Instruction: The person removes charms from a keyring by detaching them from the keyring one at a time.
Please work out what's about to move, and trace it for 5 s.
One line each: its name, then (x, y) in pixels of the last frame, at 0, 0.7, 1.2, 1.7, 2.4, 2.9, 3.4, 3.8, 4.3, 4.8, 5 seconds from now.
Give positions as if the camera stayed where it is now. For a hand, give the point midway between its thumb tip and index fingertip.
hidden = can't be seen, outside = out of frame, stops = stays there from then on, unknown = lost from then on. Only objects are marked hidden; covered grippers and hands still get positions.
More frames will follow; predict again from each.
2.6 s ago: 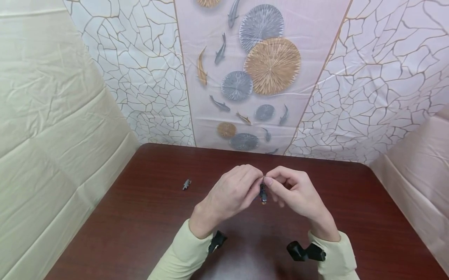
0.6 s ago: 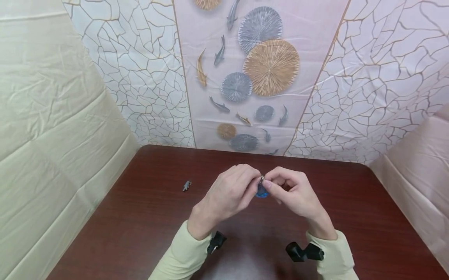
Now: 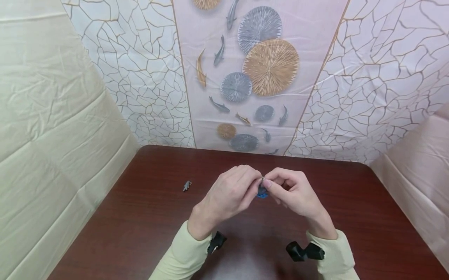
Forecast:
green charm: hidden hidden hidden hidden hidden (214, 174) (208, 182) (207, 186) (205, 190) stops
left hand: (264, 179) (261, 180) (257, 179) (254, 176) (230, 167) (220, 166) (213, 176) (212, 180) (211, 184) (211, 183) (211, 179)

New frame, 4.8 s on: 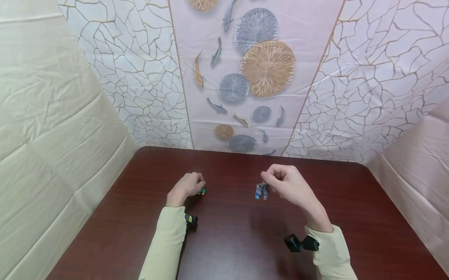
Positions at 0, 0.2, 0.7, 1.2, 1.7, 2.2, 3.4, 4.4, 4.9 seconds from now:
left hand: (209, 183) (209, 180) (219, 175) (226, 173) (247, 186) (257, 187) (260, 182) (262, 184) (258, 183)

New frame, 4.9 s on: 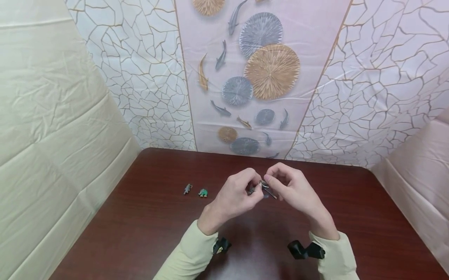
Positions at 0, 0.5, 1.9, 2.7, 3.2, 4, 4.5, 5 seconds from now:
right hand: (270, 179) (267, 182) (271, 180) (268, 180) (270, 178) (267, 184) (268, 188) (268, 185)

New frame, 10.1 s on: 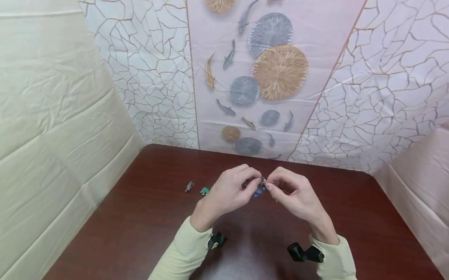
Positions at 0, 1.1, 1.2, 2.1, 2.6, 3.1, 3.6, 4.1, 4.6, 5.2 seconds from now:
keyring with bunch of charms: (261, 187) (268, 182) (268, 182) (263, 185) (262, 185) (266, 187) (267, 190) stops
dark blue charm: hidden hidden hidden (223, 171) (224, 177) (226, 182) (227, 189) (226, 195) (226, 195) hidden
left hand: (265, 180) (256, 174) (254, 172) (229, 161) (230, 167) (233, 172) (235, 179) (234, 187) (235, 184) (250, 180)
right hand: (272, 186) (278, 176) (277, 177) (273, 179) (274, 179) (277, 176) (277, 174) (274, 178) stops

